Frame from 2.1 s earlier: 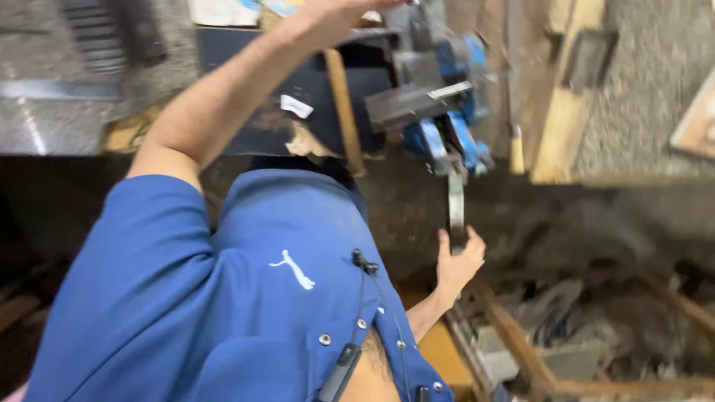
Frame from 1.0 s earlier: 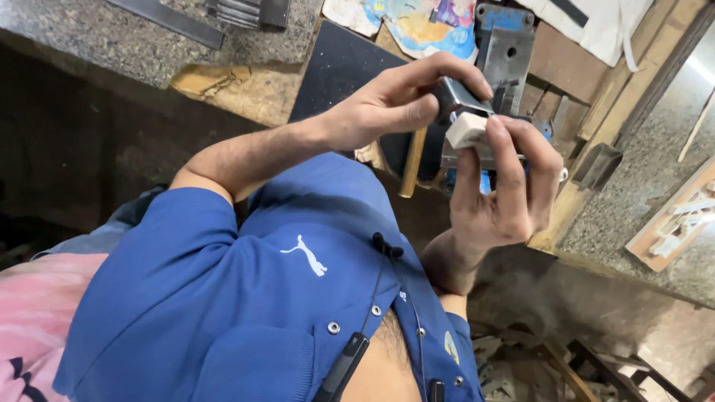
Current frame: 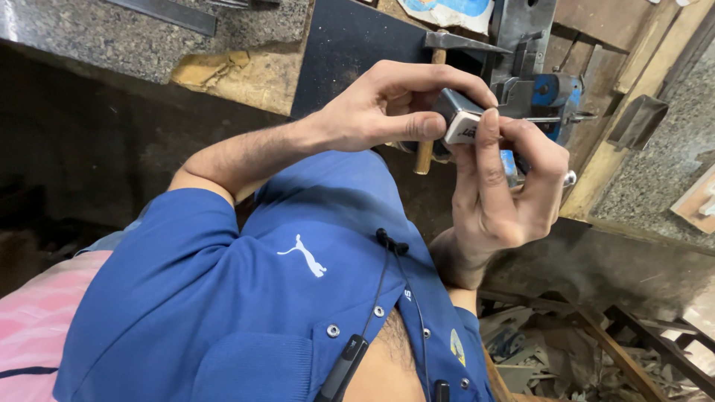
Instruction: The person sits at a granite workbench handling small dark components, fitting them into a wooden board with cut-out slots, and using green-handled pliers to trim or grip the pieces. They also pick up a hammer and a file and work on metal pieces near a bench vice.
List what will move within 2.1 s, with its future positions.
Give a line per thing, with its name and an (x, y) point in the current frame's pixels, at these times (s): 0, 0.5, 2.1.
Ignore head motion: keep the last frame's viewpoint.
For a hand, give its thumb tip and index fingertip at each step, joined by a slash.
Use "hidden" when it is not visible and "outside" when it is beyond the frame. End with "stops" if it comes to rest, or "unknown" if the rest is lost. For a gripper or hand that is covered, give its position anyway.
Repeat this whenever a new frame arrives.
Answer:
small white block labelled 'green': (464, 128) (451, 130) (394, 103)
left hand: (438, 134)/(475, 103) (425, 138)/(466, 105) (445, 118)/(458, 64)
right hand: (447, 126)/(488, 110) (446, 130)/(474, 111) (452, 135)/(469, 114)

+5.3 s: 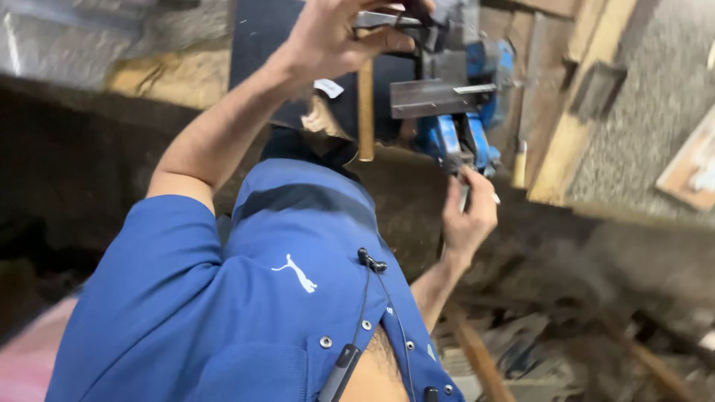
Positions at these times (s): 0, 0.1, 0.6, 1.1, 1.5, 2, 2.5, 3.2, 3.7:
bent dark steel strip: (418, 13) (383, 41) (154, 54) outside outside outside outside outside outside
small white block labelled 'green': (328, 87) (328, 87) (288, 60) outside outside outside outside outside outside
metal lever of the blue bending vice: (464, 195) (452, 204) stops
left hand: (403, 47)/(405, 11) (365, 49)/(376, 16) (134, 18)/(162, 22) outside outside outside outside outside outside
right hand: (455, 178)/(466, 168) (402, 143)/(407, 129) (288, 72)/(286, 51) outside outside outside outside outside outside

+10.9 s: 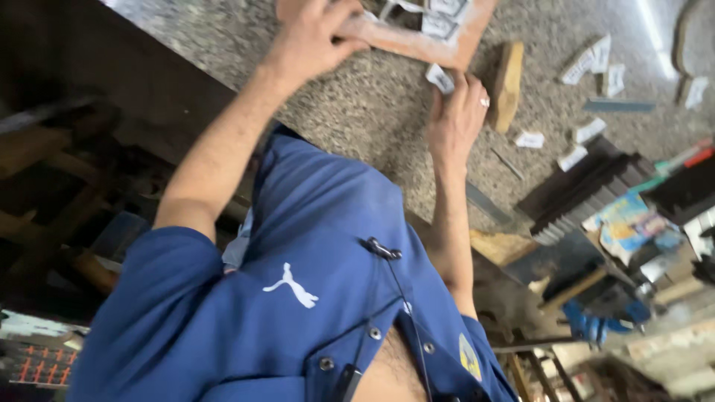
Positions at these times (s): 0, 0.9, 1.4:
small white block labelled 'green': (439, 78) (402, 11) (404, 9)
wooden board with cut-out slots: (397, 25) (391, 11) (388, 9)
right hand: (435, 88)/(456, 66) (408, 25)/outside (401, 17)/outside

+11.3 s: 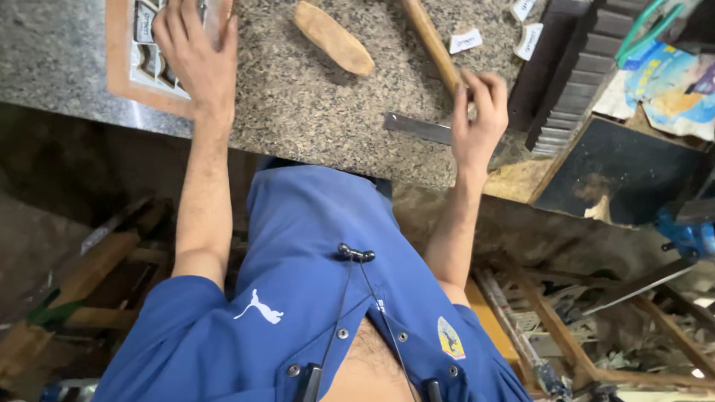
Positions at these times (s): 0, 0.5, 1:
green-handled pliers: (646, 33) (585, 46) (528, 57)
wooden board with cut-out slots: (165, 50) (186, 78) (234, 82)
left hand: (230, 24)/outside (251, 31)/(237, 37) (277, 41)/(260, 25)

